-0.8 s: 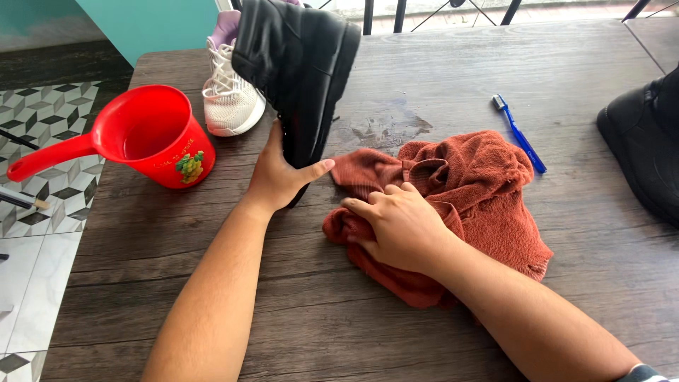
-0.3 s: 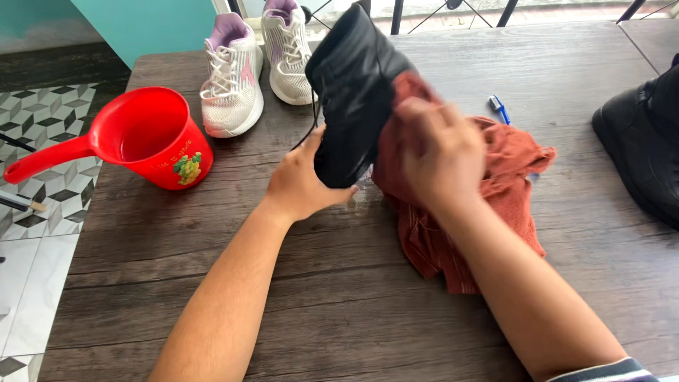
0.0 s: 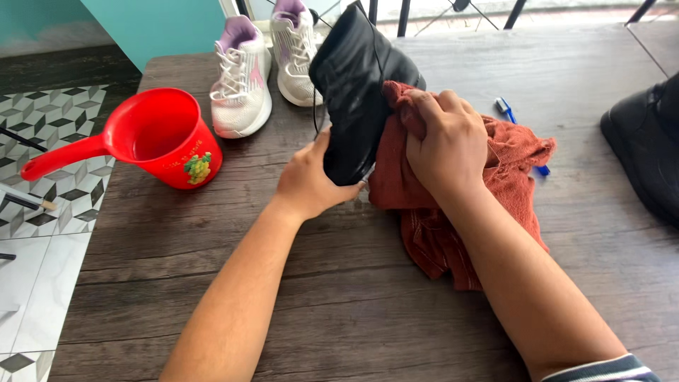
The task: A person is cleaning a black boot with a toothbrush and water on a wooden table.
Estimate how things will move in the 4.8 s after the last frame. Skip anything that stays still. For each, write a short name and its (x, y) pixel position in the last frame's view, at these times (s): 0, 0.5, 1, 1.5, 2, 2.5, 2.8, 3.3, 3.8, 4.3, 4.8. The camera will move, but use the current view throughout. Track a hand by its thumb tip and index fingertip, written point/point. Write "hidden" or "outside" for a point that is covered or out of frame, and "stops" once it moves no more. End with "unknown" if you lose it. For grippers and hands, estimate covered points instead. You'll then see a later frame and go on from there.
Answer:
black lace-up boot: (359, 93) (359, 103) (377, 109) (370, 129) (374, 130) (370, 134) (370, 125) (371, 129) (378, 132) (375, 139) (375, 139)
rust-red towel: (467, 186) (450, 169) (460, 168) (458, 171) (470, 170) (452, 182) (451, 184) (451, 182) (460, 191) (429, 208) (444, 200)
left hand: (359, 183)/(332, 123) (359, 191)/(339, 132) (351, 207)/(347, 148) (351, 210)/(350, 150) (343, 214)/(330, 139) (332, 224)/(310, 162) (339, 224)/(319, 170) (343, 220)/(323, 177) (352, 228)/(329, 178) (340, 231)/(328, 179) (340, 236)/(324, 181)
right hand: (403, 131)/(396, 109) (408, 107)/(412, 86) (370, 143)/(364, 125) (414, 109)/(413, 99) (366, 200)/(369, 161) (351, 216)/(344, 187) (362, 193)/(364, 165) (369, 214)/(366, 196) (375, 207)/(374, 192) (338, 235)/(338, 223) (359, 226)/(367, 205)

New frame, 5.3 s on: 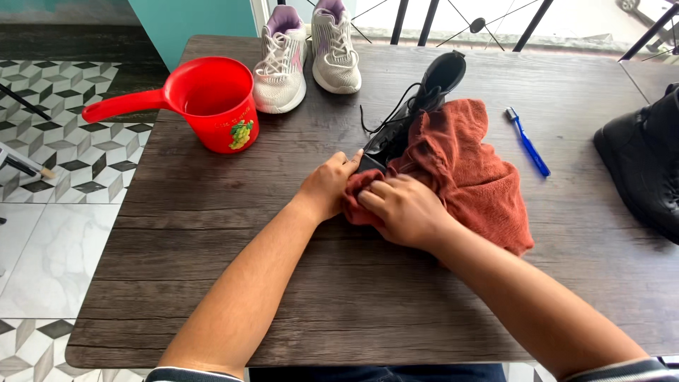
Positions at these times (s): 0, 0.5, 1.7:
black lace-up boot: (408, 119) (410, 131) (415, 84)
rust-red towel: (462, 175) (504, 182) (478, 225)
left hand: (363, 195)/(360, 152) (368, 200)/(361, 152) (396, 159)/(371, 115)
right hand: (375, 218)/(369, 196) (434, 174)/(437, 153) (490, 145)/(492, 130)

